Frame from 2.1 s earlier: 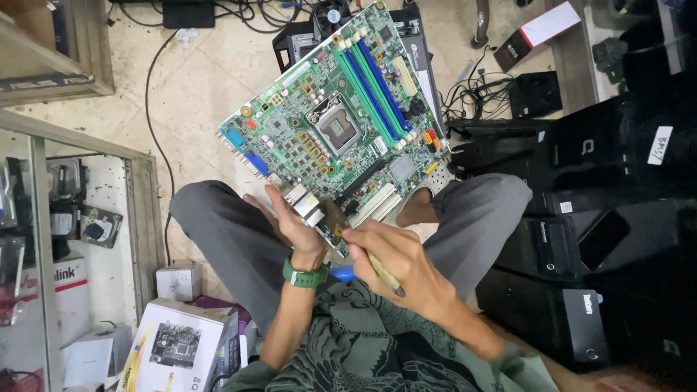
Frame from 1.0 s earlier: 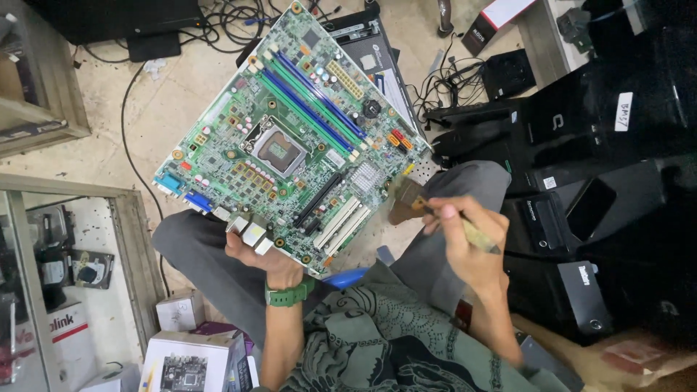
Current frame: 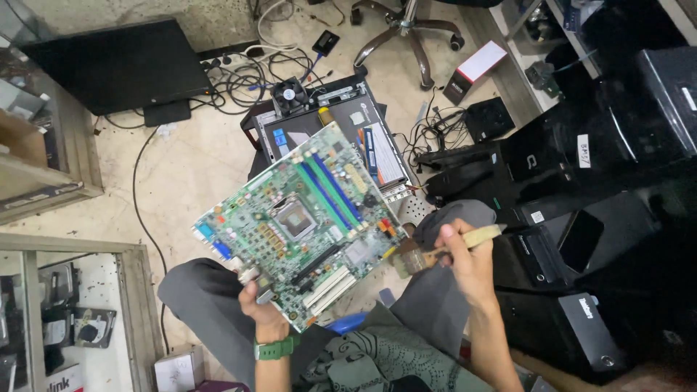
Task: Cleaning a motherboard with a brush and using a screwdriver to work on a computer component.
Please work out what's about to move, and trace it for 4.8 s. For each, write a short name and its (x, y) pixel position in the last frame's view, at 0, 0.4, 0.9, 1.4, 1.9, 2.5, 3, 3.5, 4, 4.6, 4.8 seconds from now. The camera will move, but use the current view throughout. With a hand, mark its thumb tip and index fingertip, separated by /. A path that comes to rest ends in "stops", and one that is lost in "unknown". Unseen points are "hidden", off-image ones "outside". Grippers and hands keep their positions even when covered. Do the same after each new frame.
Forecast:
green motherboard: (303, 225) (184, 260) (185, 261) (211, 252) (252, 210) (299, 179) stops
wooden-handled paintbrush: (444, 249) (398, 211) (319, 166) (317, 168) (317, 168) hidden hidden hidden hidden hidden hidden
long yellow and black screwdriver: (328, 121) (328, 121) (328, 121) (338, 170) (430, 177) (395, 201) (382, 195) (398, 201) (405, 198) stops
left hand: (251, 285)/(259, 272) (136, 337)/(149, 338) (146, 334)/(153, 304) (179, 314)/(182, 288) (231, 255)/(213, 240) (281, 208)/(264, 200) (281, 207)/(265, 194) (284, 210)/(267, 195) (285, 208)/(267, 198) (284, 207)/(268, 198) (284, 207)/(283, 198)
right hand: (442, 227)/(439, 245) (402, 208)/(392, 204) (332, 188)/(330, 167) (328, 139)/(340, 136) (481, 159)/(531, 130) (464, 211)/(491, 210) (447, 220)/(459, 208) (457, 227)/(470, 206) (467, 208)/(482, 184) (458, 212)/(474, 188) (462, 205)/(472, 188)

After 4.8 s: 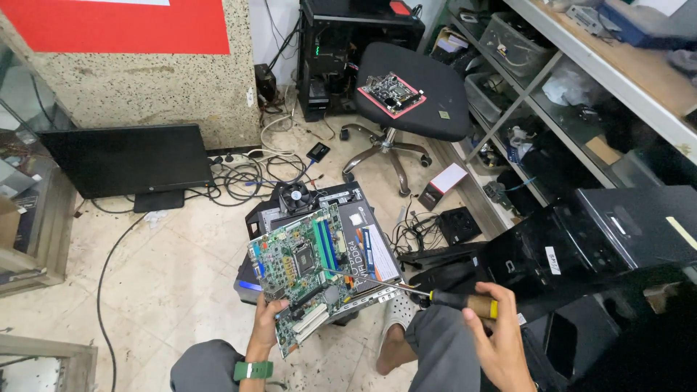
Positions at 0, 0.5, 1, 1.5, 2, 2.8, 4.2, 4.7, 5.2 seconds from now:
long yellow and black screwdriver: (430, 295) (430, 298) (427, 299) (425, 300) (428, 298) (430, 314) (407, 316) stops
left hand: (282, 301)/(279, 291) (281, 302)/(262, 290) (280, 301)/(267, 289) (281, 300)/(265, 288) (280, 299)/(285, 295) (278, 303)/(256, 290) (274, 302)/(254, 293) (273, 303)/(270, 293) (274, 302)/(257, 292)
right hand: (470, 307)/(475, 291) (466, 316)/(476, 296) (463, 313)/(473, 296) (460, 313)/(469, 294) (464, 316)/(473, 292) (463, 328)/(483, 320) (448, 333)/(454, 314) (453, 328)/(457, 304) (450, 330)/(451, 314)

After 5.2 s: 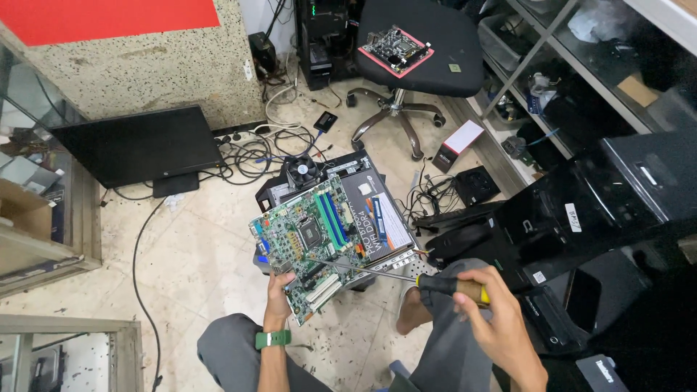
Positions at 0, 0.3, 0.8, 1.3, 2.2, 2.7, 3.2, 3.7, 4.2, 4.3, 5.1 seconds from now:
left hand: (290, 275)/(275, 266) (291, 276)/(284, 262) (287, 272)/(284, 267) (274, 265)/(273, 261) stops
right hand: (459, 294)/(460, 278) (457, 296)/(460, 278) (457, 300)/(460, 278) (457, 298)/(456, 281) (452, 305)/(451, 282) (454, 300)/(453, 279) (454, 300)/(452, 280) (453, 300)/(452, 281) (446, 309)/(452, 281) stops

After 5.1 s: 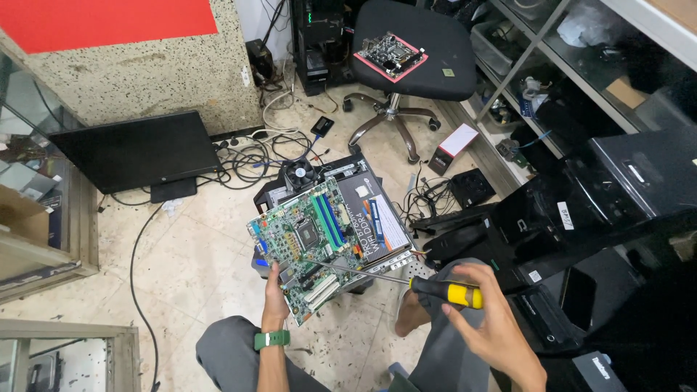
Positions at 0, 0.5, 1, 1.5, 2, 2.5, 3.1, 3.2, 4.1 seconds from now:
green motherboard: (307, 248) (307, 248) (307, 249) (307, 248) (307, 249) (308, 249) (307, 250) (308, 250) (289, 251)
long yellow and black screwdriver: (405, 282) (406, 284) (405, 283) (404, 283) (404, 284) (405, 282) (405, 283) (405, 284) (394, 302)
left hand: (273, 266)/(273, 264) (274, 265)/(273, 263) (272, 265)/(272, 262) (273, 266)/(273, 263) (273, 266)/(273, 264) (273, 266)/(273, 262) (273, 265)/(273, 262) (273, 266)/(273, 262) (257, 276)/(260, 281)
right hand: (444, 306)/(452, 274) (445, 298)/(452, 273) (446, 306)/(453, 276) (443, 304)/(450, 276) (444, 302)/(452, 276) (444, 300)/(456, 272) (443, 302)/(457, 269) (443, 300)/(454, 272) (427, 317)/(418, 300)

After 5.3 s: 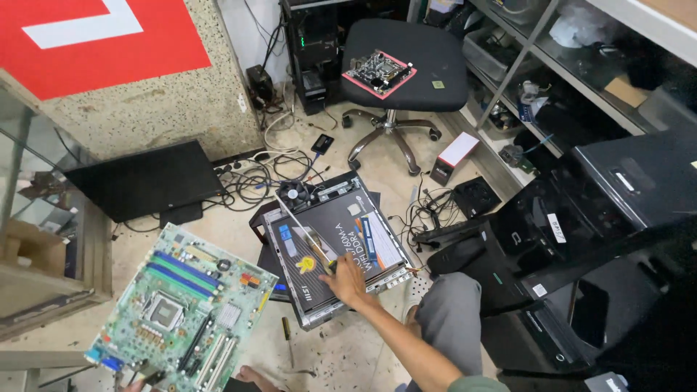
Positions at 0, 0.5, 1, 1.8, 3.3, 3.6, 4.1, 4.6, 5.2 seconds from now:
green motherboard: hidden (206, 301) (298, 268) (314, 272) stops
wooden-handled paintbrush: (321, 244) (334, 244) (398, 223) (383, 221) stops
long yellow and black screwdriver: (311, 242) (326, 222) (383, 188) (368, 203) (362, 215) stops
right hand: (319, 279)/(334, 269) (336, 263)/(340, 254) (389, 229)/(397, 227) (388, 240)/(389, 230) (381, 238)/(392, 237) stops

